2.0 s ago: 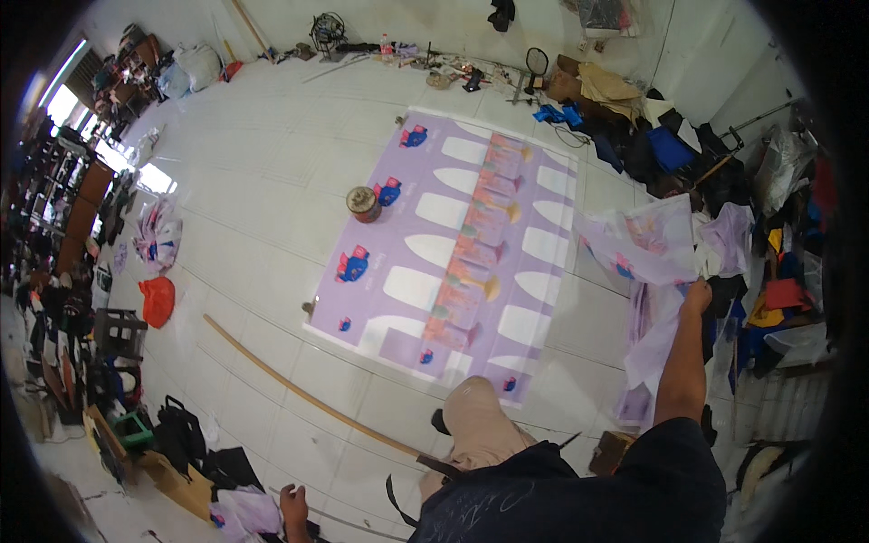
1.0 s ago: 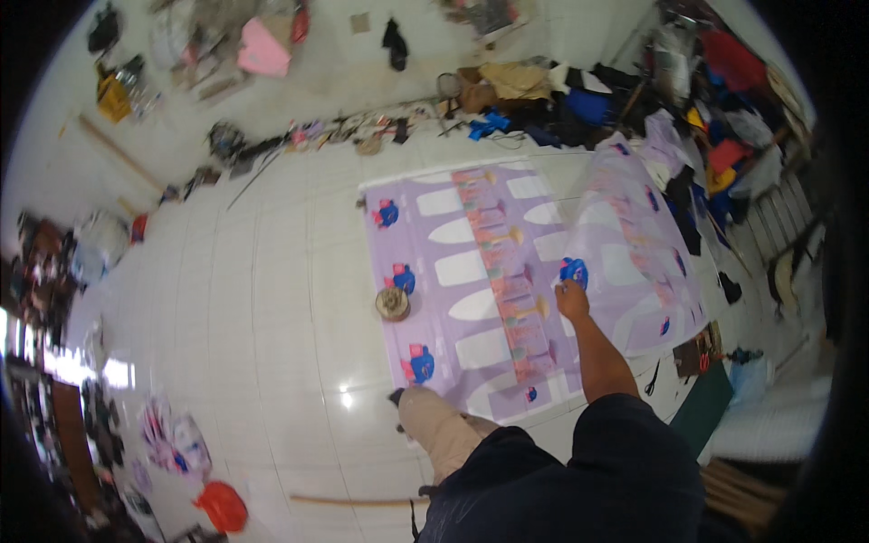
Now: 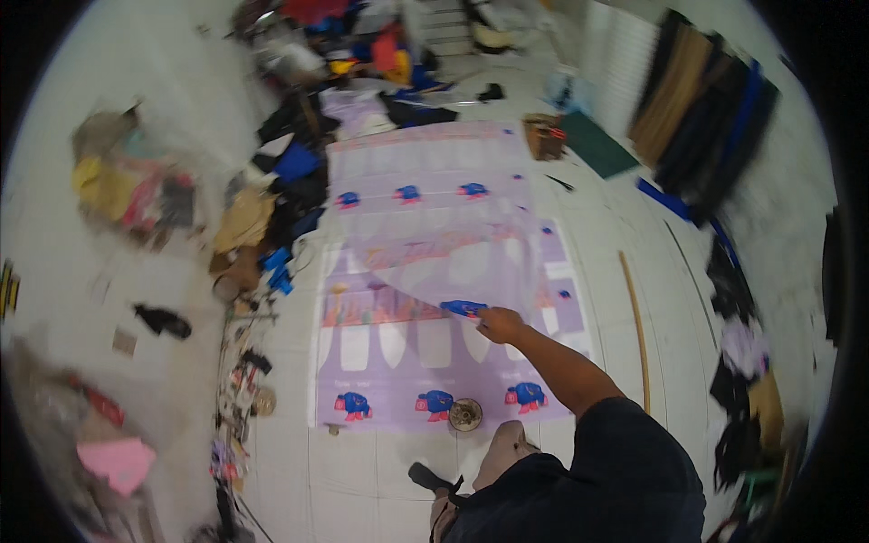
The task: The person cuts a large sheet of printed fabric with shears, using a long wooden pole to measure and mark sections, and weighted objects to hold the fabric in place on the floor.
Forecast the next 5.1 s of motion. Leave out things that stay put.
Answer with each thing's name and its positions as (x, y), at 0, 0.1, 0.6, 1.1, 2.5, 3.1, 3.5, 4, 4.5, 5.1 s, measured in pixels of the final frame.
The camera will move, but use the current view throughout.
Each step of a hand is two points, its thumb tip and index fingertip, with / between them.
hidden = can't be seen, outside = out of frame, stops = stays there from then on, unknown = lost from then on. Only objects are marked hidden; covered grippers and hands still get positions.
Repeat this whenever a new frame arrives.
long lilac printed fabric sheet: (432, 217) (444, 211) (458, 271) (481, 316) (445, 348) (433, 305) (466, 289) (474, 294) (459, 300) (495, 314)
left hand: (398, 521)/(398, 522) (377, 510)/(377, 512) (395, 480)/(390, 483) (494, 373)/(493, 389) (429, 518)/(432, 514) (415, 454)/(413, 451) (390, 389)/(377, 383) (399, 379)/(385, 369) (335, 325)/(328, 320) (358, 404)/(349, 397)
right hand: (479, 327)/(482, 317) (484, 329)/(486, 320) (498, 371)/(498, 365) (496, 366)/(502, 363) (553, 348)/(567, 345) (546, 357)/(558, 355) (559, 372)/(564, 376) (577, 391)/(580, 392) (573, 333)/(579, 329) (570, 385)/(574, 382)

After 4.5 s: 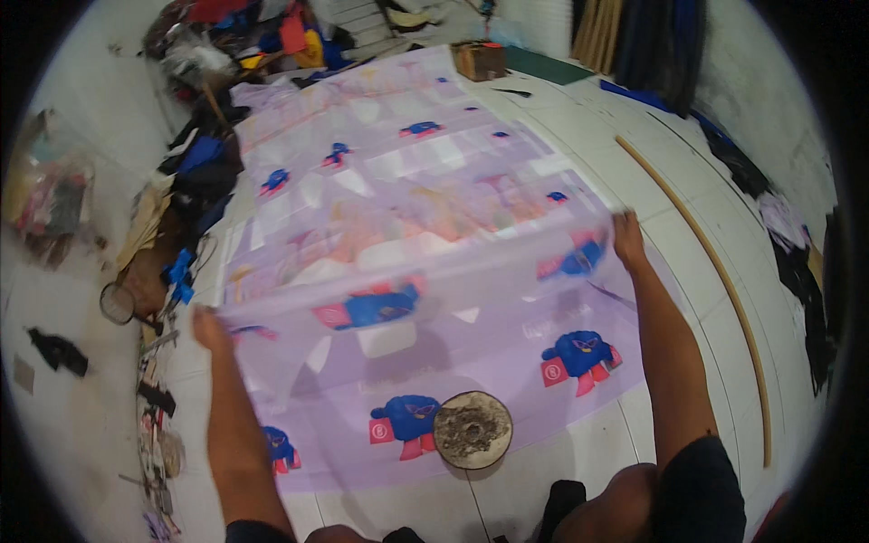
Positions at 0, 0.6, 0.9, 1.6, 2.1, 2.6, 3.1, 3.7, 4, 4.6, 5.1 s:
long lilac printed fabric sheet: (394, 190) (462, 210) (433, 203) (392, 219) (375, 229) (376, 231) (375, 238) (382, 238) (407, 226) (433, 233) (425, 225)
left hand: (213, 309)/(207, 305) (284, 447)/(270, 437) (301, 453)/(273, 443) (258, 414)/(252, 409) (269, 473)/(244, 472) (209, 417)/(199, 406) (223, 464)/(199, 455) (258, 465)/(236, 463) (331, 470)/(305, 463) (327, 443)/(326, 435) (327, 462)/(326, 456)
right hand: (620, 215)/(625, 211) (649, 313)/(652, 303) (652, 328)/(658, 324) (648, 355)/(654, 347) (651, 334)/(659, 329) (654, 313)/(652, 288) (628, 356)/(633, 355) (586, 391)/(584, 353) (577, 387)/(577, 363) (589, 365)/(586, 354) (610, 371)/(610, 360)

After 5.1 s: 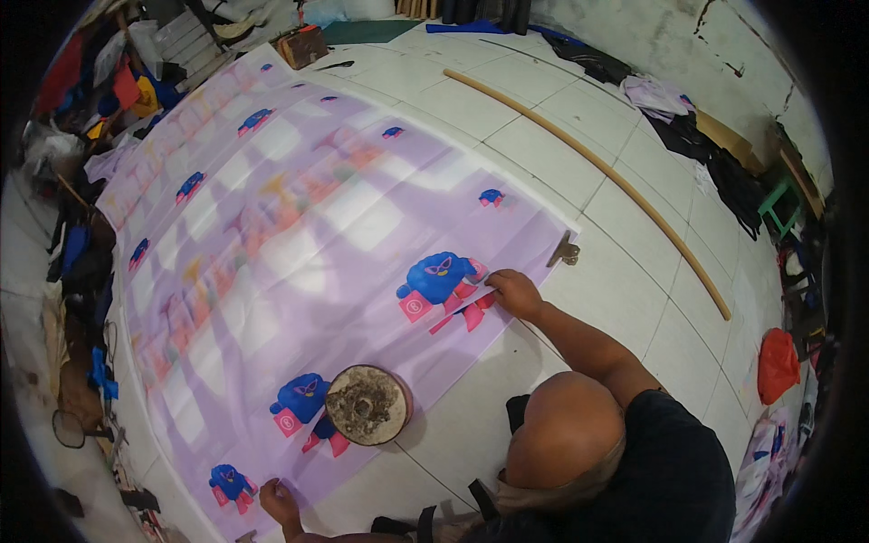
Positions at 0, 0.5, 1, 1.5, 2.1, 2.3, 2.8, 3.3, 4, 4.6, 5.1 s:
long lilac printed fabric sheet: (272, 224) (268, 236) (289, 230) (297, 225) (325, 211) (296, 225) stops
concrete-filled red can weight: (368, 405) (364, 405) (420, 446) (448, 447) stops
left hand: (281, 487)/(277, 482) (278, 488)/(289, 496) (288, 464)/(306, 463) (289, 468)/(302, 469) (284, 473)/(296, 478) (283, 472)/(294, 477) (286, 470)/(295, 476) (287, 467)/(293, 474) (375, 326)/(369, 308) (512, 299)/(517, 278) (506, 300)/(515, 282)
right hand: (495, 295)/(490, 285) (370, 424)/(349, 397) (427, 460)/(422, 444) (448, 445)/(434, 425) (489, 312)/(491, 283) (488, 313)/(492, 285) (536, 242)/(538, 225) (547, 247)/(548, 236) (548, 252)/(550, 237) (547, 253)/(550, 235) (568, 243)/(577, 254)

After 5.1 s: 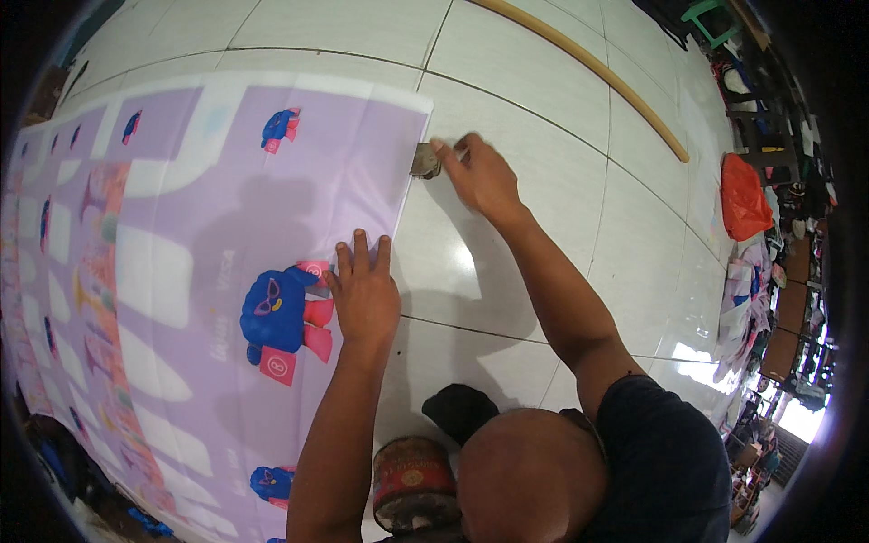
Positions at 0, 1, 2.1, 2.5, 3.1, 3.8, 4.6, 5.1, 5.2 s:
metal bulldog clip: (425, 162) (435, 185) (416, 148) stops
left hand: (381, 277)/(381, 241) (380, 274)/(384, 238) (380, 274)/(384, 239) (304, 344)/(295, 314) (329, 524)/(307, 520) (329, 511)/(314, 507) (331, 517)/(316, 515) (321, 524)/(305, 526) (318, 524)/(302, 526)
right hand: (440, 145)/(460, 148) (456, 180)/(461, 197) (430, 142)/(441, 165) (415, 189)/(433, 179) (363, 417)/(342, 412) (351, 387)/(324, 381) stops

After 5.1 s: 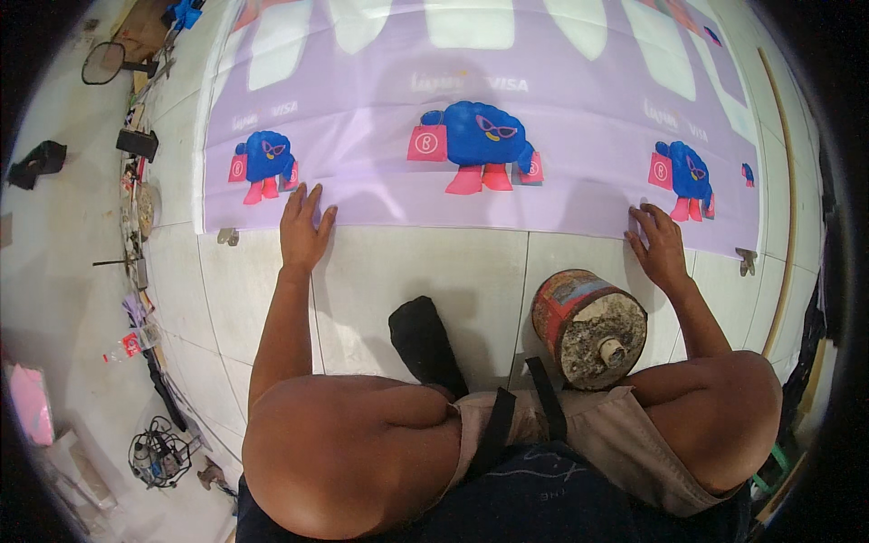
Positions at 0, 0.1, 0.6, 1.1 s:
right hand: (634, 236)/(636, 209) (634, 234)/(636, 208) (634, 232)/(637, 205) (609, 372)/(611, 340)

